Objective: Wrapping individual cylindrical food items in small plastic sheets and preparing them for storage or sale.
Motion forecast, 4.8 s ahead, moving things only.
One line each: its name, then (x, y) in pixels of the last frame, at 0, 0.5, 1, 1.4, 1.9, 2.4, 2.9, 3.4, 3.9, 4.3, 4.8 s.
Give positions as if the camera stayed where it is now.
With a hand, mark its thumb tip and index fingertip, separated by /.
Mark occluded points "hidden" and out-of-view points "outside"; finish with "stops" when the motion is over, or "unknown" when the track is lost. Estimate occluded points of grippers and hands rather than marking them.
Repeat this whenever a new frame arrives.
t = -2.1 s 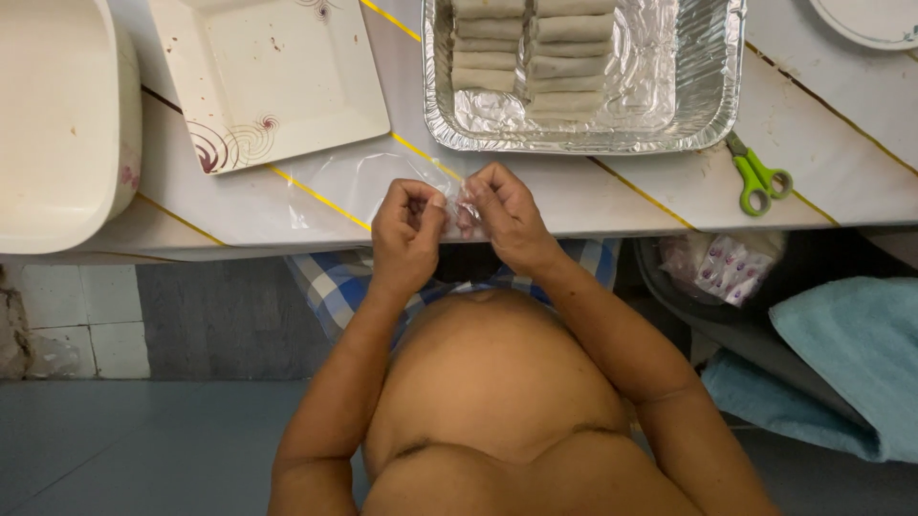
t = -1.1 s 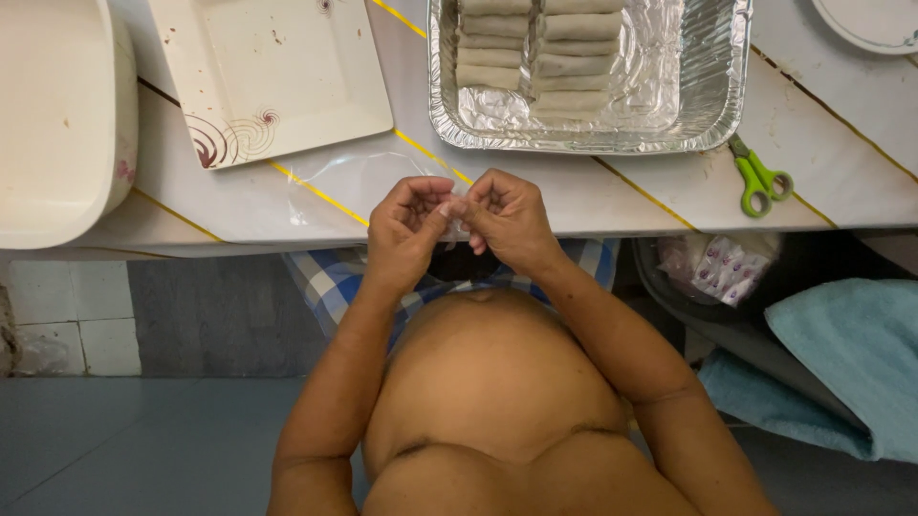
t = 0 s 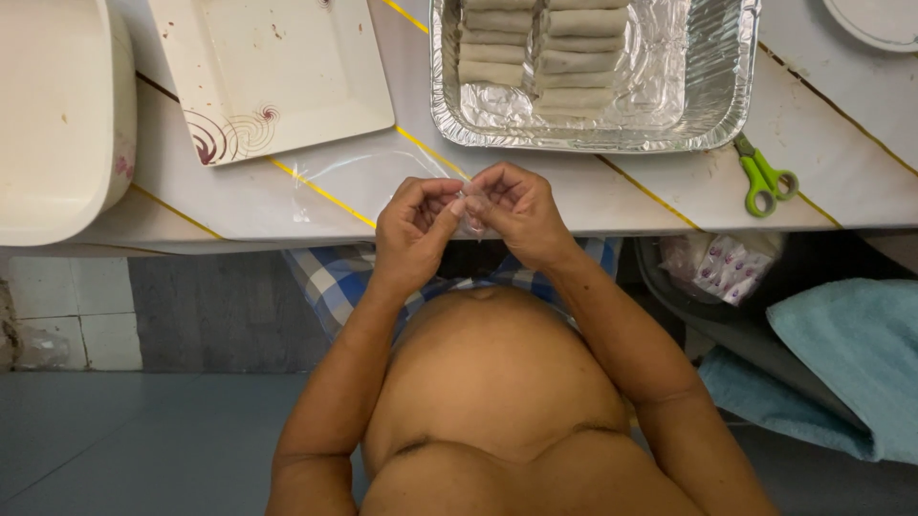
left hand: (461, 202)/(458, 184) (463, 209)/(462, 199) (450, 197)/(450, 197) (440, 195)/(440, 198) (447, 198)/(445, 201) (452, 201)/(449, 204) (461, 205)/(456, 200) (464, 200)/(466, 163) (470, 209)/(449, 171) (467, 196)/(463, 170) (450, 189)/(452, 193)
right hand: (464, 199)/(468, 192) (468, 202)/(471, 200) (453, 205)/(457, 193) (464, 196)/(466, 197) (463, 194)/(463, 197) (468, 193)/(467, 199) (455, 205)/(461, 185) (475, 183)/(473, 208) (476, 191)/(468, 184) (476, 183)/(475, 203) (467, 196)/(463, 186)

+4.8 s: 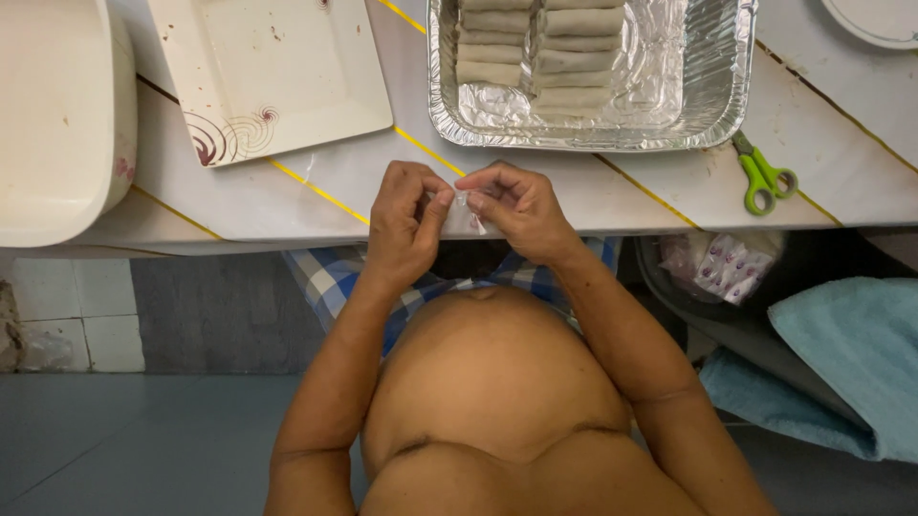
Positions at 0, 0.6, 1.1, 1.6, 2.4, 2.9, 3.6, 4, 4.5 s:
small clear plastic bag: (422, 189) (409, 189) (404, 200) (406, 205) (402, 205) (402, 193) (404, 184) stops
left hand: (447, 188)/(450, 192) (466, 201)/(461, 196) (444, 186)/(442, 201) (447, 188)/(451, 207) (452, 199)/(449, 203) (441, 179)/(447, 189) (439, 168)/(434, 181) (426, 164)/(427, 178) (435, 160)/(434, 178)
right hand: (465, 195)/(461, 185) (465, 191)/(472, 183) (479, 184)/(469, 194) (466, 205)/(463, 200) (465, 195)/(465, 198) (473, 195)/(463, 171) (461, 198)/(461, 193) (475, 175)/(470, 206) (461, 211)/(463, 168)

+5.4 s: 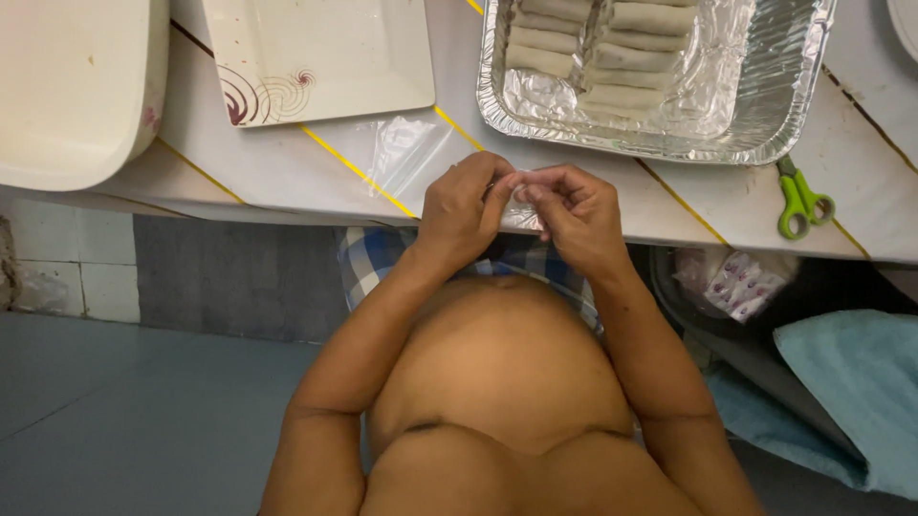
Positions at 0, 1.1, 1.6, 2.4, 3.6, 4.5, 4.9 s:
left hand: (520, 176)/(511, 180) (495, 168)/(484, 149) (503, 180)/(502, 175) (497, 185)/(497, 185) (501, 214)/(487, 200) (489, 227)/(489, 221) (493, 247)/(487, 246)
right hand: (531, 187)/(525, 174) (517, 177)/(515, 199) (503, 190)/(509, 198) (504, 189)/(502, 192) (497, 224)/(512, 238) (488, 222)/(495, 228) (488, 206)/(514, 233)

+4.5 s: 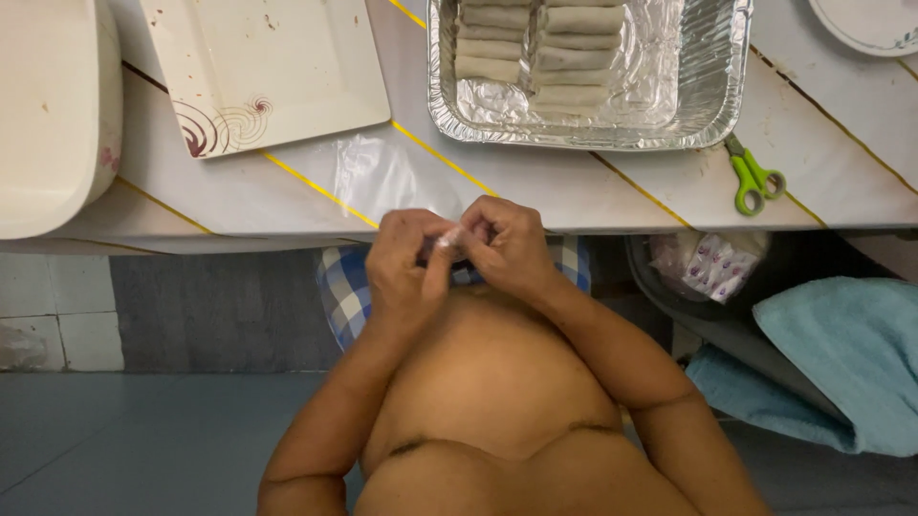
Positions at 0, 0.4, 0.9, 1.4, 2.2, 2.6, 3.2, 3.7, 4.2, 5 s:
small clear plastic bag: (397, 192) (409, 204) (448, 225) (442, 219) (464, 202) (440, 210) (446, 218) (470, 205) (454, 207) (452, 206)
left hand: (453, 231)/(453, 226) (460, 250)/(454, 250) (445, 247)/(432, 238) (434, 200)/(411, 209) (452, 228)/(448, 228) (412, 185)/(409, 186) (439, 214)/(430, 211) (489, 253)/(482, 256) (457, 218)/(448, 207) (424, 202)/(422, 214)
right hand: (455, 228)/(463, 232) (451, 211)/(479, 235) (449, 216)/(458, 206) (455, 230)/(461, 212) (466, 185)/(478, 185) (446, 223)/(467, 227) (456, 210)/(474, 209) (481, 182)/(483, 192) (463, 186)/(474, 202) (467, 176)/(478, 197)

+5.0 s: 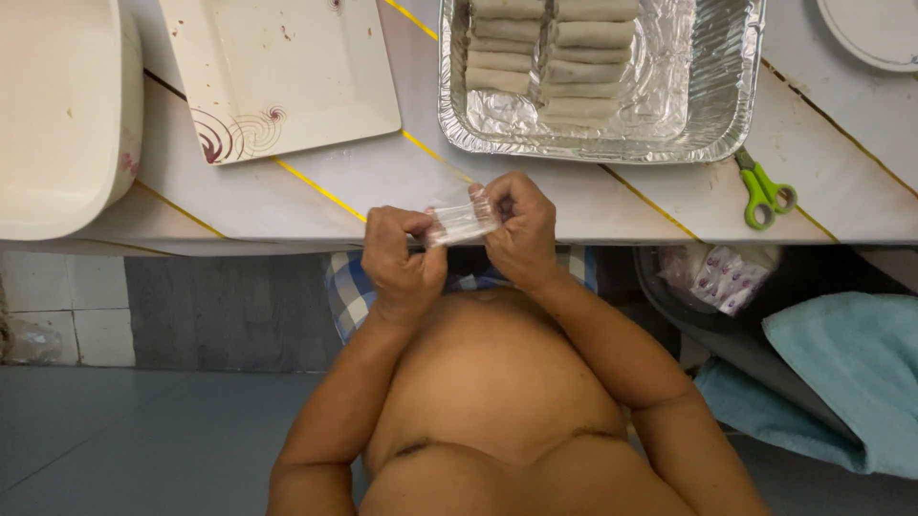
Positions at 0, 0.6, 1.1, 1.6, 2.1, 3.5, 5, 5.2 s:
small clear plastic bag: (459, 215) (461, 222) (461, 221) (409, 190) (396, 194) (397, 193) (452, 243) (452, 244)
pale uncooked spring roll: (498, 80) (498, 80) (498, 80) (498, 80) (498, 80) (491, 78) (461, 204) (460, 203)
left hand: (432, 212)/(429, 223) (448, 220)/(445, 239) (457, 229)/(443, 224) (397, 202)/(387, 199) (389, 213)/(374, 199) (390, 213)/(374, 197) (456, 225)/(450, 200) (453, 225)/(450, 203)
right hand: (474, 186)/(485, 207) (464, 196)/(475, 202) (465, 192)/(467, 187) (483, 208)/(489, 166) (524, 91)/(510, 92) (502, 91)/(500, 77) (455, 215)/(460, 177) (456, 219)/(460, 175)

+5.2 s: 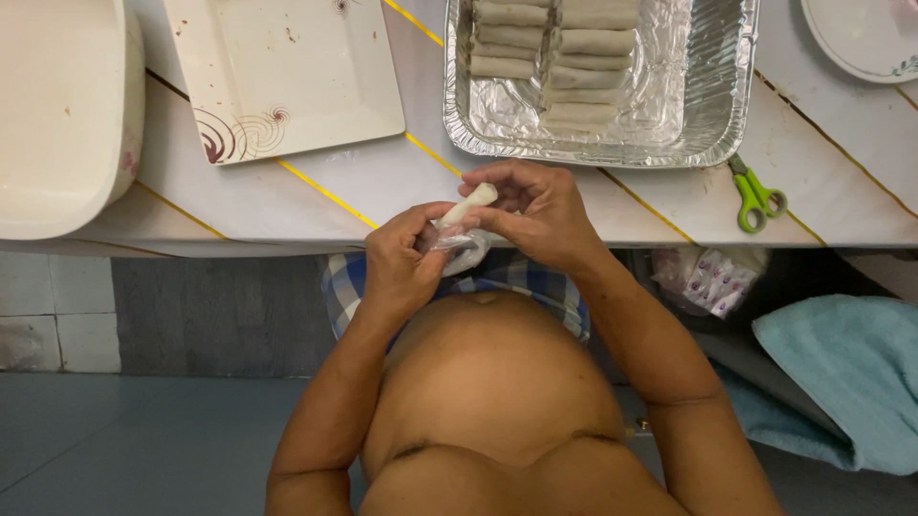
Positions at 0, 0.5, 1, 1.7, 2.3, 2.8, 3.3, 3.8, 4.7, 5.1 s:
small clear plastic bag: (459, 247) (460, 251) (460, 247) (457, 247) (449, 237) (445, 215) (462, 207) (462, 210) (451, 198) (449, 201)
pale uncooked spring roll: (468, 206) (472, 212) (474, 210) (477, 216) (476, 221) (502, 242) (504, 235) (505, 224) (465, 205) (459, 214)
left hand: (460, 228)/(457, 206) (460, 236)/(458, 215) (462, 235)/(459, 213) (455, 237)/(453, 212) (443, 231)/(448, 215) (435, 233)/(419, 212) (456, 228)/(450, 210) (465, 229)/(462, 217) (439, 225)/(431, 225) (445, 230)/(440, 233)
right hand: (464, 222)/(468, 179) (464, 228)/(466, 185) (471, 219)/(473, 187) (478, 233)/(477, 195) (479, 234)/(475, 206) (500, 253)/(508, 220) (502, 239)/(515, 193) (500, 226)/(514, 195) (476, 209)/(481, 203) (460, 233)/(478, 214)

